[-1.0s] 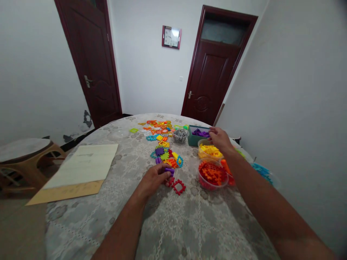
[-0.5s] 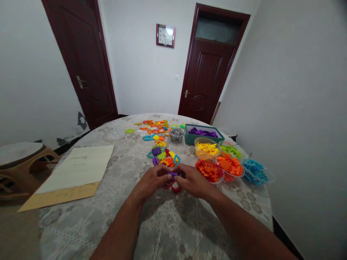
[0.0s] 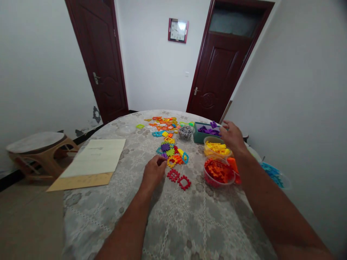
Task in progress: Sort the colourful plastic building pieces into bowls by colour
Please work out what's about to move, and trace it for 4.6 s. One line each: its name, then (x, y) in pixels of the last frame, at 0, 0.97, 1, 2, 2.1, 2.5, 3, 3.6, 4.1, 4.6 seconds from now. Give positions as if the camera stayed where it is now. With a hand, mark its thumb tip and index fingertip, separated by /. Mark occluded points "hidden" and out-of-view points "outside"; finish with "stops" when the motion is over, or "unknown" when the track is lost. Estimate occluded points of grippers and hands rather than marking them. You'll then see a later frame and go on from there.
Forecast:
blue open frame piece: (185, 157) (193, 166) (197, 166) (266, 170) hidden hidden hidden hidden hidden hidden
red square frame piece: (184, 183) (184, 183) (184, 183) (184, 183) (184, 183) (184, 183) (182, 194) (206, 169) hidden hidden
red square lattice piece: (173, 176) (173, 176) (173, 176) (173, 176) (173, 176) (178, 173) (176, 168) (175, 168) (177, 169) (192, 179)
left hand: (167, 163)/(168, 162) (177, 176)/(174, 170) (177, 176)/(174, 170) (178, 176)/(177, 168) (179, 178)/(180, 168) (176, 180)/(182, 164) (176, 171)/(178, 163) (176, 170)/(177, 164) (177, 170)/(178, 162) (194, 180)/(190, 176)

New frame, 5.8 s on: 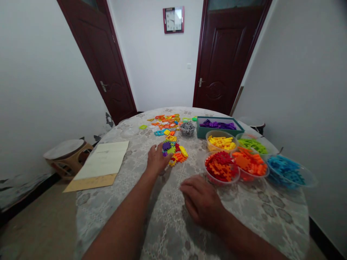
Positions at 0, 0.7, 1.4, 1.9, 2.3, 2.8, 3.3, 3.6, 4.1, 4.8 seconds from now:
solid yellow gear: hidden hidden hidden hidden hidden (175, 156) (182, 173) (198, 165) (228, 144) hidden
yellow open frame piece: hidden hidden hidden hidden hidden (165, 160) (171, 169) (170, 163) (173, 163) (194, 147)
yellow ring gear: (172, 162) (172, 162) (172, 162) (180, 166) (188, 170) (170, 172) (169, 184) (166, 179) (165, 178) (169, 176)
flat purple square piece: (166, 146) hidden hidden hidden hidden hidden (161, 190) (160, 186) (161, 187) (163, 185)
solid lime green gear: (172, 150) hidden hidden hidden (198, 169) stops
left hand: (170, 155)/(162, 144) (180, 141)/(173, 137) (175, 156)/(169, 152) unknown
right hand: (189, 195)/(181, 193) (177, 205)/(173, 204) (178, 198)/(170, 188) (176, 194)/(174, 186) (180, 192)/(176, 181) (183, 187)/(176, 173) (190, 178)/(187, 169) (204, 169)/(202, 161) (229, 137)/(227, 129) (200, 146)/(196, 146)

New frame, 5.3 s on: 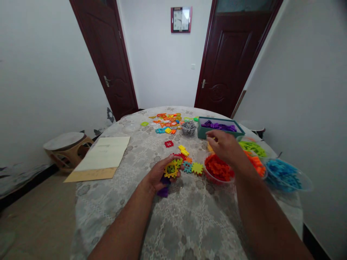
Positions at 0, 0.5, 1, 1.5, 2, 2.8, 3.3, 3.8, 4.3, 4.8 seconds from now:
yellow ring gear: (171, 170) (170, 169) (171, 169) (172, 168) (173, 168) (171, 172) (171, 167) (170, 165) (173, 168) (189, 153)
lime green lattice piece: (177, 163) (177, 162) (222, 138) (250, 139) (250, 132) hidden hidden hidden hidden hidden
lime green lattice piece: (170, 169) (170, 168) (170, 167) (171, 167) (171, 167) (175, 171) (207, 144) (247, 141) hidden hidden
right hand: (209, 139)/(206, 136) (183, 159)/(180, 160) (230, 137)/(227, 137) (259, 137)/(258, 136) (257, 131)/(260, 132) (185, 168)/(178, 160) (216, 146)/(212, 142) (254, 135)/(251, 133) (185, 169)/(181, 159) (195, 153)/(193, 150)

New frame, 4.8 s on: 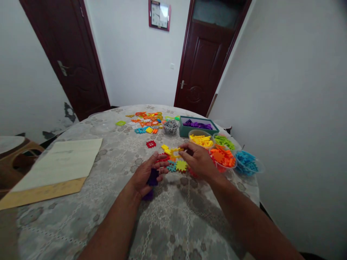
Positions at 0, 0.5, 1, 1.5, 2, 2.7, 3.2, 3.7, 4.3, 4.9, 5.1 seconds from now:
yellow ring gear: (176, 152) (192, 137) hidden hidden hidden hidden hidden hidden hidden hidden hidden
flat purple square piece: (153, 177) (152, 172) (158, 164) (180, 159) hidden hidden hidden hidden hidden hidden hidden
teal ring gear: hidden hidden (151, 185) (151, 185) (151, 185) (156, 185) (159, 183) (164, 187) (159, 190) (155, 185) (153, 186)
left hand: (158, 153)/(165, 157) (150, 156)/(159, 154) (157, 166)/(159, 153) (167, 160)/(164, 158) (154, 156)/(150, 154) (157, 191)/(153, 181) (154, 189)/(147, 184) (149, 182)/(146, 186) (145, 183)/(145, 185) (144, 186)/(144, 184) (143, 187)/(144, 185)
right hand: (181, 152)/(178, 150) (195, 138)/(191, 135) (161, 173)/(158, 167) (186, 158)/(184, 156) (196, 135)/(192, 133) (164, 200)/(160, 201) (162, 195)/(158, 194) (159, 195)/(152, 185) (152, 204)/(149, 187) (153, 203)/(152, 196) (154, 202)/(153, 197)

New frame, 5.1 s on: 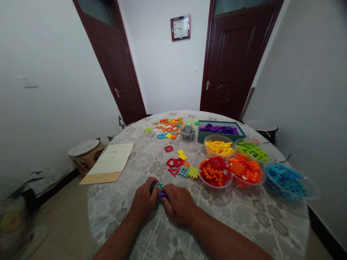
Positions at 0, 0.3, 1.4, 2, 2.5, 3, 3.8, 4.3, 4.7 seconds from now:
teal ring gear: (158, 186) (157, 186) (154, 184) (169, 187) (279, 174) hidden hidden hidden hidden
solid lime green gear: (193, 173) (193, 173) (193, 173) (193, 173) (193, 173) (193, 173) (193, 173) (197, 173) (183, 177)
left hand: (156, 186)/(158, 184) (157, 185)/(159, 184) (157, 184)/(158, 182) (163, 191)/(163, 186) (163, 188)/(164, 184) (163, 188)/(163, 184) (180, 180)/(186, 167) (197, 182)/(198, 170) (184, 184)/(186, 172)
right hand: (164, 201)/(164, 196) (164, 205)/(163, 199) (175, 187)/(172, 182) (174, 190)/(170, 185) (288, 178)/(285, 172) (311, 187)/(301, 177) (176, 206)/(171, 203) (177, 210)/(173, 208) (179, 206)/(172, 202)

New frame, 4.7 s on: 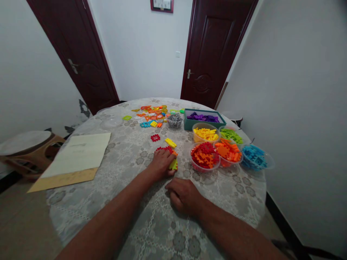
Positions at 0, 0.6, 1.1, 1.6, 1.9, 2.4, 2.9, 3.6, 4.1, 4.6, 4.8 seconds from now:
light blue square lattice piece: (169, 163) (165, 166) (164, 162) (163, 163) (170, 172) (171, 177) (182, 167) hidden hidden hidden hidden
solid lime green gear: (173, 165) (159, 164) (159, 163) (157, 163) (163, 172) (163, 174) (161, 168) (165, 169) (165, 171) (168, 174) (193, 158)
left hand: (174, 171)/(176, 160) (160, 171)/(163, 157) (161, 168)/(162, 156) (162, 169)/(160, 158) (166, 179)/(166, 165) (165, 181)/(167, 166) (166, 174)/(160, 161) (168, 176)/(165, 163) (169, 178)/(166, 163) (170, 183)/(169, 167) (170, 184)/(170, 165)
right hand: (173, 193)/(166, 191) (180, 178)/(175, 178) (180, 180)/(174, 179) (179, 179)/(172, 176) (179, 177)/(175, 169) (177, 182)/(172, 172) (190, 170)/(185, 164) (273, 159)/(265, 153) (251, 163)/(244, 160) (176, 184)/(168, 178) (201, 162)/(196, 156)

